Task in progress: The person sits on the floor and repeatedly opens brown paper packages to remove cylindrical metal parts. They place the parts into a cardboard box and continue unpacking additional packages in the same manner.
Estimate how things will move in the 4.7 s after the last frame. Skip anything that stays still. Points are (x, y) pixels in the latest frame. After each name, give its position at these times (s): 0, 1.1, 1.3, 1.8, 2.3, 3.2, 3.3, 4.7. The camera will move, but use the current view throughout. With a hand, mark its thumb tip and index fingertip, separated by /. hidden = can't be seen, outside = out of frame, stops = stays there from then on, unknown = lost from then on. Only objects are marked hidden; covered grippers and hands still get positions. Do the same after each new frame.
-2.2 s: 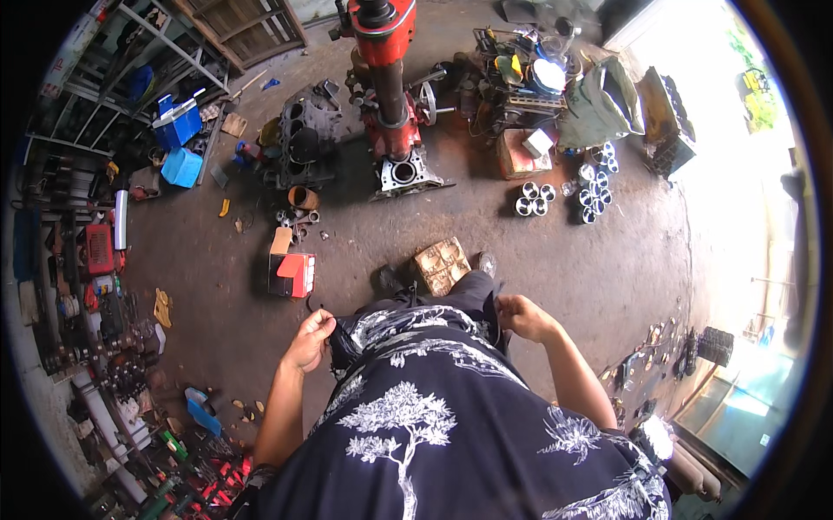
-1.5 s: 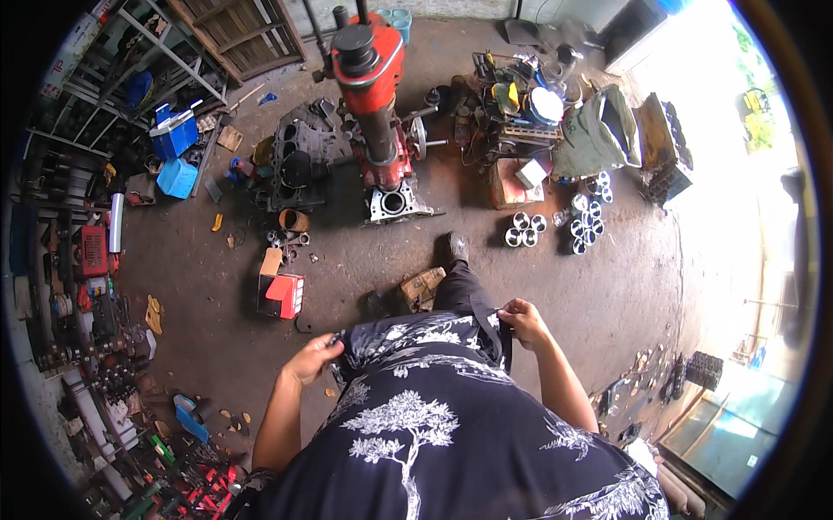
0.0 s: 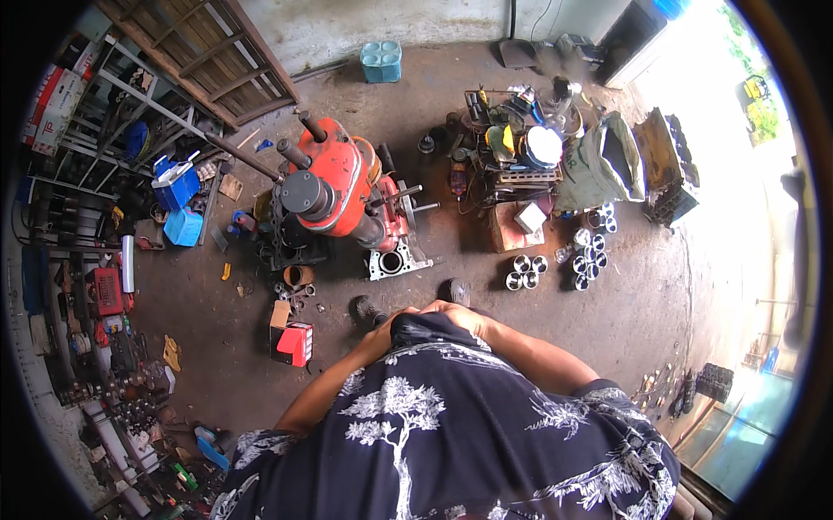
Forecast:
left hand: (415, 318)/(417, 315) (451, 325)/(450, 317) (448, 320)/(448, 315) (443, 331)/(446, 325) (407, 315)/(419, 331) (369, 349)/(366, 345) (367, 335)/(364, 329) (325, 309)/(325, 303)
right hand: (423, 325)/(419, 334) (441, 356)/(434, 349) (445, 357)/(439, 349) (450, 353)/(443, 345) (446, 284)/(440, 297) (439, 310)/(449, 299) (446, 301)/(458, 289) (488, 270)/(484, 270)

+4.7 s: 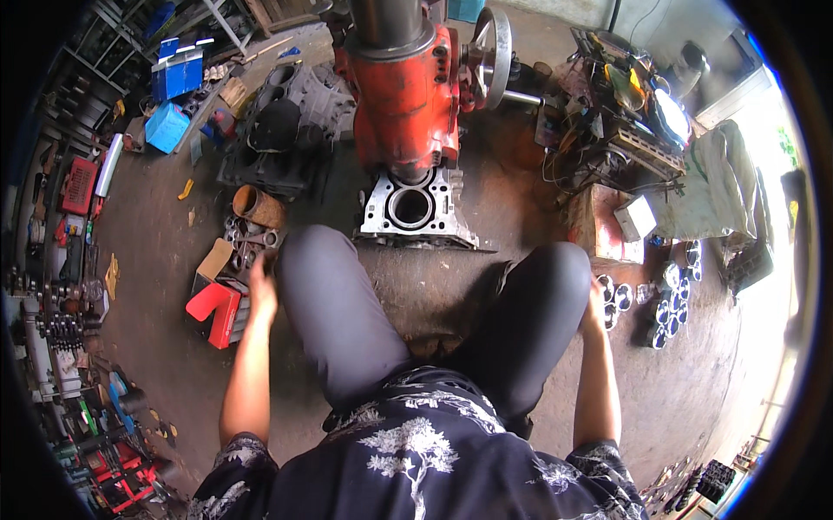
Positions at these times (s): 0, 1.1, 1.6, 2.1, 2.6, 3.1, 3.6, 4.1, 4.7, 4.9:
wooden block stool: (431, 346) (431, 346) (431, 346) (431, 354) (441, 320) hidden hidden hidden hidden hidden
left hand: (272, 267)/(277, 257) (321, 414)/(327, 412) (334, 439)/(342, 440) (327, 338)/(329, 336) (324, 309)/(324, 309) (308, 305)/(307, 304) (240, 306)/(241, 317) (229, 276)/(226, 283) (210, 270)/(187, 275) (199, 263)/(179, 266)
right hand: (576, 277)/(566, 277) (503, 434)/(500, 431) (499, 451)/(494, 450) (518, 358)/(513, 357) (501, 371)/(497, 374) (498, 329)/(488, 331) (603, 213)/(589, 206) (565, 226)/(539, 249) (575, 238)/(548, 256) (577, 239)/(551, 255)

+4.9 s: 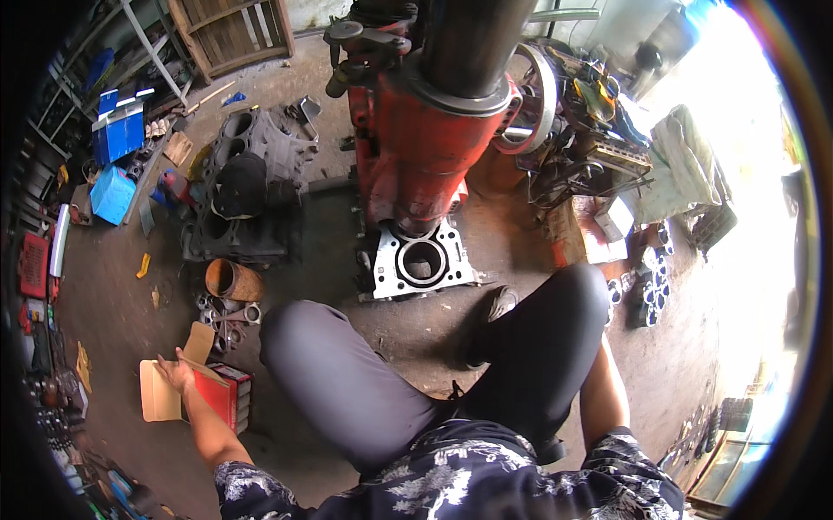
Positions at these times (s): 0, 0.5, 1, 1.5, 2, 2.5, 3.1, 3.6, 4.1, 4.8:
red cardboard box: (212, 395) (211, 395) (220, 399) (222, 403) (227, 439) (213, 447) (223, 421) (264, 428) stops
brown paper wrapper: hidden hidden hidden hidden hidden hidden hidden hidden (179, 438) (369, 397)
left hand: (176, 350)/(155, 356) (201, 373)/(188, 365) (223, 397)/(215, 391) (238, 399)/(224, 392) (222, 396)/(206, 386) (249, 391)/(233, 385) (244, 383)/(224, 372) (257, 392)/(244, 399) (168, 479)/(130, 445) (311, 463)/(279, 341)
right hand: (582, 257)/(558, 277) (579, 253)/(557, 271) (574, 251)/(553, 266) (555, 233)/(537, 247) (389, 124)/(391, 136) (387, 114)/(391, 122) (456, 145)/(456, 146) (556, 265)/(552, 266) (455, 371)/(452, 365) (449, 404)/(391, 384)

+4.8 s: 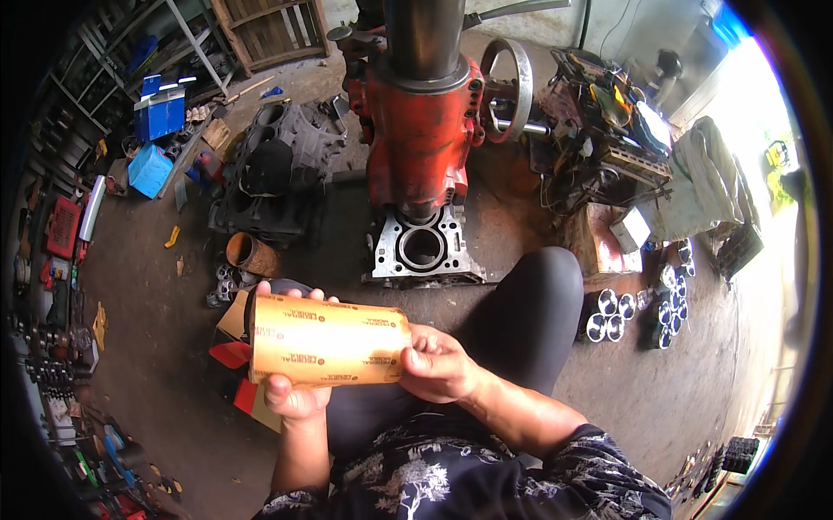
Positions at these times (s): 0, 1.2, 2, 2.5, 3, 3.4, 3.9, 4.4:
brown paper wrapper: (328, 342) (373, 382) (366, 395) (371, 358) (382, 344) (390, 323) (411, 336) (437, 338)
metal cylinder sleeve: hidden hidden hidden hidden (348, 351) (355, 321) (367, 363) (354, 388)
left hand: (259, 387)/(265, 283) (356, 419)/(364, 382) (360, 387)/(345, 359) (303, 338)/(303, 325) (375, 364)/(380, 325) (387, 338)/(380, 312) (322, 347)/(371, 312) (293, 373)/(348, 345)
right hand: (401, 363)/(354, 338) (407, 397)/(381, 347) (406, 414)/(380, 351) (409, 400)/(395, 330) (420, 341)/(399, 349) (423, 324)/(427, 323) (460, 313)/(460, 312) (497, 324)/(494, 319)

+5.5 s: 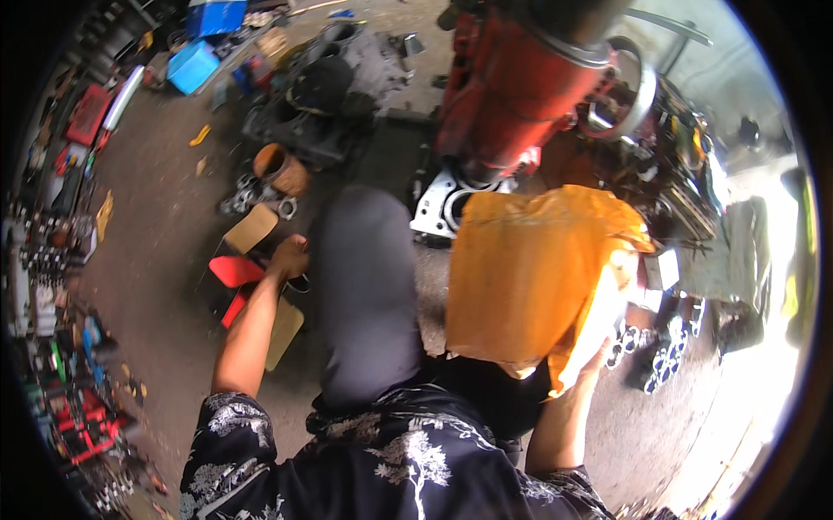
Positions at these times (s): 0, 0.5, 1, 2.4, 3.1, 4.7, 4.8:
brown paper wrapper: (540, 279) (470, 279) (443, 332) (344, 260) (352, 249) (324, 236) (324, 235)
metal cylinder sleeve: (298, 276) (296, 250) (295, 199) hidden hidden hidden hidden
left hand: (315, 260)/(305, 244) (346, 237)/(343, 218) (284, 197)/(285, 150) (283, 270)/(278, 243) (263, 257)/(265, 257) (246, 241)/(256, 230) (247, 241)/(256, 230)
right hand: (581, 315)/(576, 278) (526, 279)/(522, 277) (485, 299)/(473, 295) (432, 220)/(421, 224) (447, 207)/(445, 223) (392, 234)/(382, 239) (394, 234)/(384, 240)

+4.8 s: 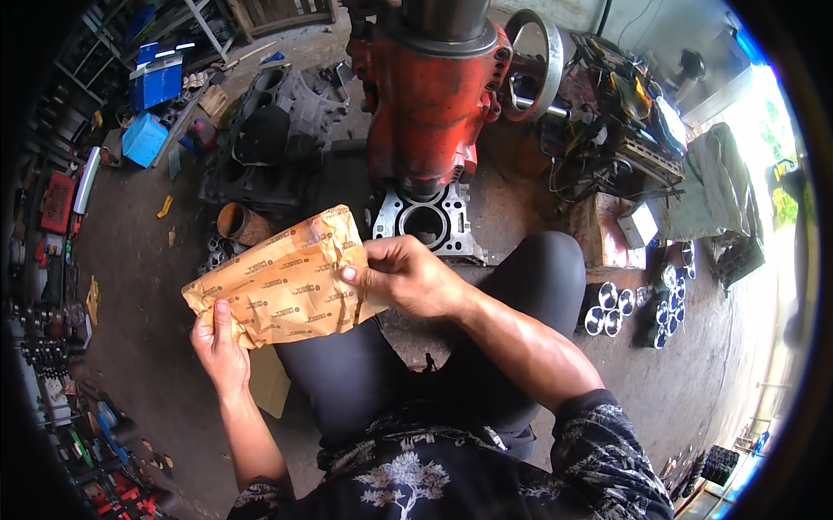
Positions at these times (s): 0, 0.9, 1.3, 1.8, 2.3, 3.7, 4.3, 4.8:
red cardboard box: (267, 377) (267, 377) (267, 377) (267, 377) (267, 377) (267, 377) (267, 377) (227, 359)
brown paper wrapper: (284, 283) (295, 279) (281, 284) (283, 289) (286, 294) (355, 280) (382, 325) (364, 309)
left hand: (219, 304)/(226, 291) (233, 320)/(233, 315) (206, 309)/(219, 294) (213, 307)/(217, 295) (210, 306)/(219, 297) (310, 307)/(318, 302) (305, 350)/(333, 332) (233, 332)/(233, 332)
right hand: (342, 269)/(338, 276) (361, 260)/(355, 252) (347, 279)/(347, 277) (344, 278)/(348, 288) (348, 286)/(348, 242) (381, 272)/(373, 274) (428, 248)/(404, 250) (405, 300)/(383, 289)

